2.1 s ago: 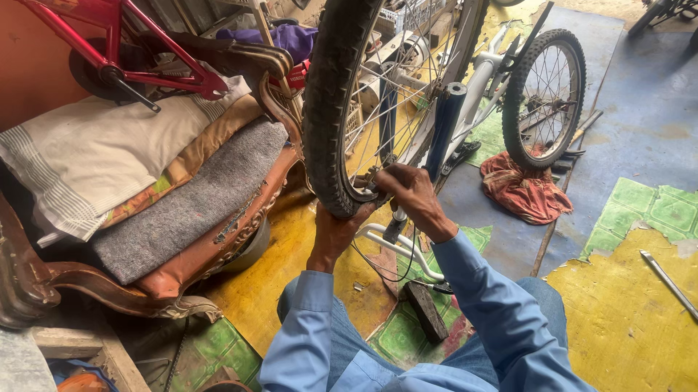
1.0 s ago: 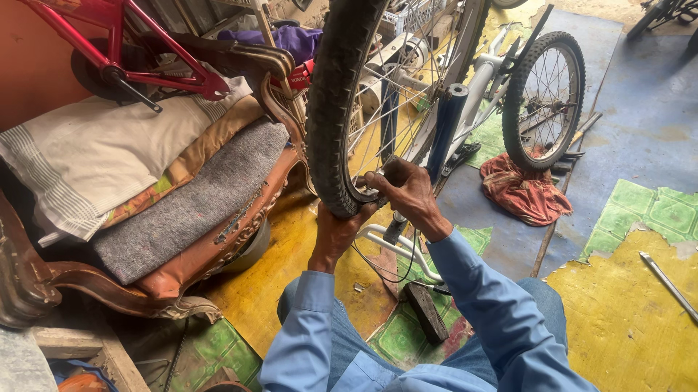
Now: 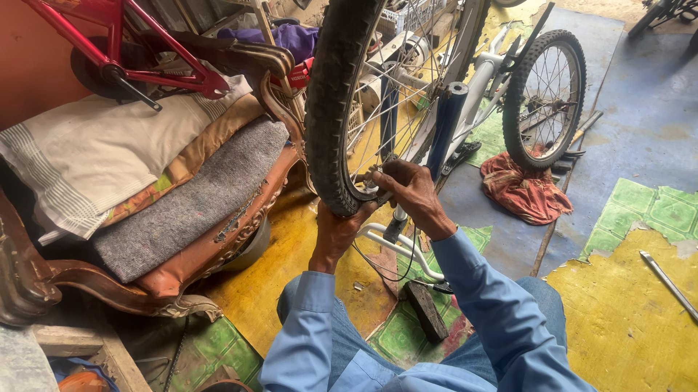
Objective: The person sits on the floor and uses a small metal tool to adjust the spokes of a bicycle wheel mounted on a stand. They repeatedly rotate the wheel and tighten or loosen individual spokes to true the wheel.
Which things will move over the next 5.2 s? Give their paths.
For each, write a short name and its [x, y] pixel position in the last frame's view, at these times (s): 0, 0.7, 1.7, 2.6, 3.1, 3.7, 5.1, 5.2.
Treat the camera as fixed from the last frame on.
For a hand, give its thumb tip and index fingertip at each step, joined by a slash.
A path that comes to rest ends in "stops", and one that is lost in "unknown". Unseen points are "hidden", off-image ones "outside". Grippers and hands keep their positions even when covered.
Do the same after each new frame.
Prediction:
left hand: [374, 204]/[369, 184] [373, 203]/[369, 183] [375, 205]/[373, 190] [377, 211]/[370, 190] [377, 209]/[371, 187] [377, 209]/[372, 190] [360, 204]/[344, 195] [377, 205]/[352, 189]
right hand: [376, 177]/[377, 175] [382, 175]/[386, 177] [381, 180]/[374, 170] [364, 175]/[385, 182] [370, 176]/[380, 182] [377, 180]/[370, 175] [435, 144]/[453, 125] [434, 137]/[442, 128]

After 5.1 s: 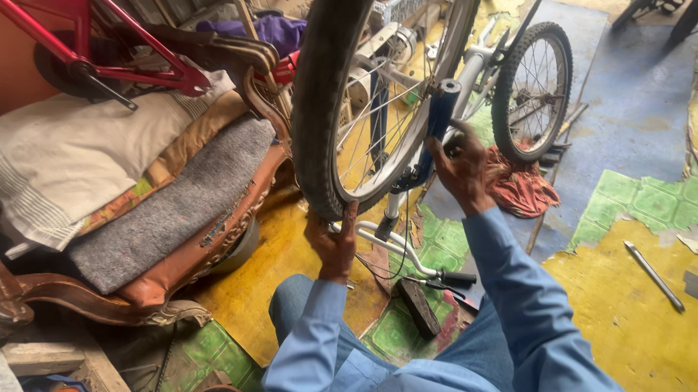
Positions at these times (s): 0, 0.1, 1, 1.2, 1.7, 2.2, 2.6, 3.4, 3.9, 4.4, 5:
left hand: [355, 203]/[339, 194] [372, 204]/[347, 187] [388, 215]/[362, 199] [387, 212]/[362, 199] [385, 210]/[359, 196] [384, 201]/[369, 188] [379, 204]/[369, 195] [378, 205]/[365, 192] [367, 204]/[353, 192] [368, 210]/[360, 197] [361, 207]/[354, 188]
right hand: [430, 141]/[448, 122] [429, 133]/[437, 125] [428, 134]/[435, 123] [428, 135]/[435, 123] [427, 134]/[434, 123] [426, 136]/[433, 126] [431, 140]/[442, 127] [386, 151]/[395, 160] [379, 150]/[388, 161] [385, 159]/[394, 180] [385, 177]/[383, 170]

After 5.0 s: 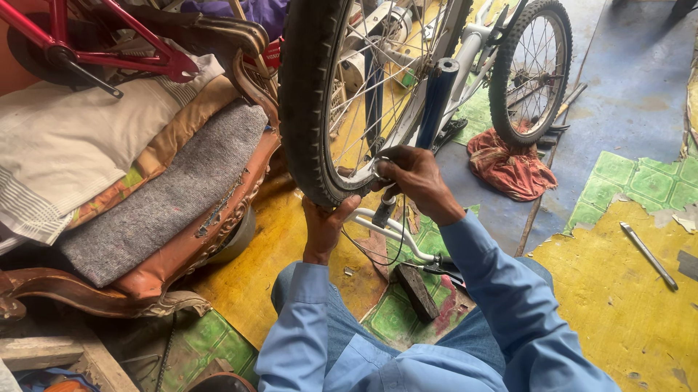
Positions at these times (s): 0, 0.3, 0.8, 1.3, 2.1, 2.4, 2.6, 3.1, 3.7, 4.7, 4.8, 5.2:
small round metal spoke wrench: [381, 168] [368, 156] [363, 156] [358, 160] stops
right hand: [381, 165]/[378, 158] [375, 150]/[369, 147] [373, 152]/[363, 149] [365, 166]/[358, 146] [363, 168]/[361, 162] [362, 168]/[363, 167] [361, 169]/[364, 166] [364, 169]/[356, 149] [366, 170]/[356, 147] [362, 161]/[362, 173] [360, 162]/[361, 170] [362, 165]/[361, 167]

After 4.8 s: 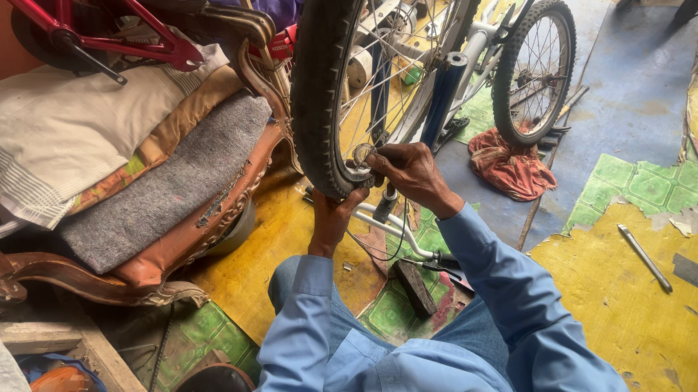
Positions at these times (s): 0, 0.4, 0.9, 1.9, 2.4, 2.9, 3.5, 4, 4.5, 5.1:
left hand: [365, 189]/[363, 175] [365, 189]/[365, 176] [366, 188]/[363, 177] [361, 189]/[360, 177] [366, 188]/[360, 169] [368, 184]/[354, 147] [368, 182]/[355, 151] [366, 185]/[358, 162] stops
right hand: [369, 158]/[370, 166] [371, 161]/[370, 164] [372, 161]/[366, 159] [367, 158]/[373, 177] [369, 160]/[376, 178] [367, 158]/[371, 182] [370, 161]/[375, 183] [369, 161]/[372, 177] stops

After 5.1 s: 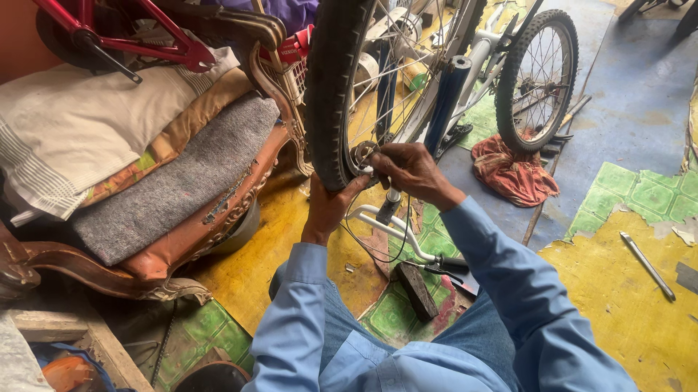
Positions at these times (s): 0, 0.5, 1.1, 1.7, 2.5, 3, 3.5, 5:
right hand: [374, 159]/[375, 175] [358, 127]/[375, 158] [366, 141]/[389, 166] [359, 146]/[374, 157] [367, 154]/[368, 157] [373, 157]/[374, 139] [359, 142]/[377, 169] [378, 147]/[365, 150]

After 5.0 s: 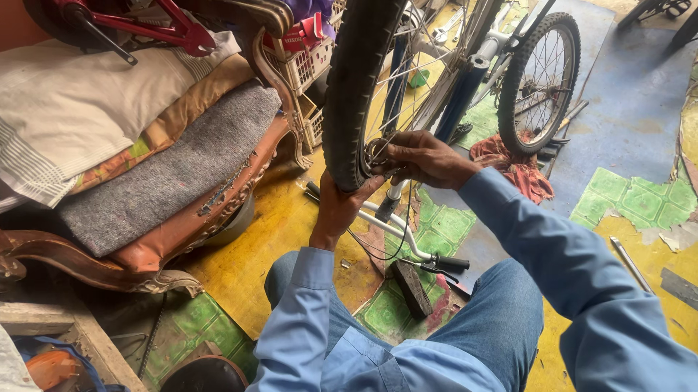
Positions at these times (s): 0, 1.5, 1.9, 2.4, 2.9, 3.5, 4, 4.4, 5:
left hand: [380, 179]/[380, 163] [384, 183]/[376, 165] [379, 183]/[373, 168] [362, 187]/[342, 179] [395, 190]/[374, 177] [396, 187]/[378, 175] [396, 186]/[376, 174] [394, 183]/[371, 169] [387, 181]/[373, 170]
right hand: [392, 146]/[377, 148] [404, 127]/[406, 127] [476, 67]/[483, 53] [476, 70]/[474, 67] [480, 64]/[476, 63] stops

